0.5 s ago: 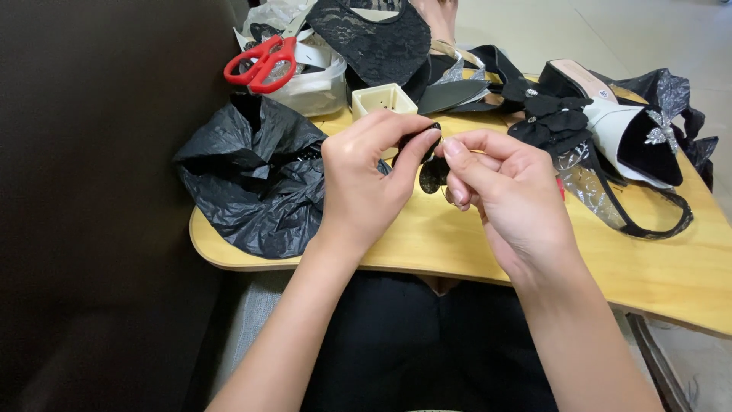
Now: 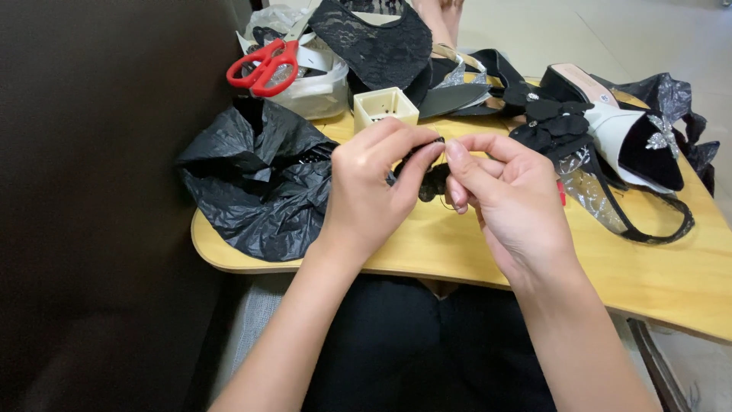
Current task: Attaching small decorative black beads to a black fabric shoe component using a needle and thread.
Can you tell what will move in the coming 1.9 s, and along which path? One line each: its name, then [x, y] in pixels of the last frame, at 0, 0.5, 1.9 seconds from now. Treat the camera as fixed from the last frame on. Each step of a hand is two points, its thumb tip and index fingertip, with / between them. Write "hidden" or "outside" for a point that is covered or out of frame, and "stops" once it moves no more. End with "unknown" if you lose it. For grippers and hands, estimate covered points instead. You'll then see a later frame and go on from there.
black fabric flower piece: [430, 174] [440, 184] [446, 205]
sewing needle with black thread: [445, 149] [479, 137] [534, 145]
left hand: [434, 142]/[435, 144] [441, 149]/[442, 149] [448, 177]/[450, 173]
right hand: [448, 146]/[449, 155] [485, 131]/[470, 143] [545, 121]/[550, 142]

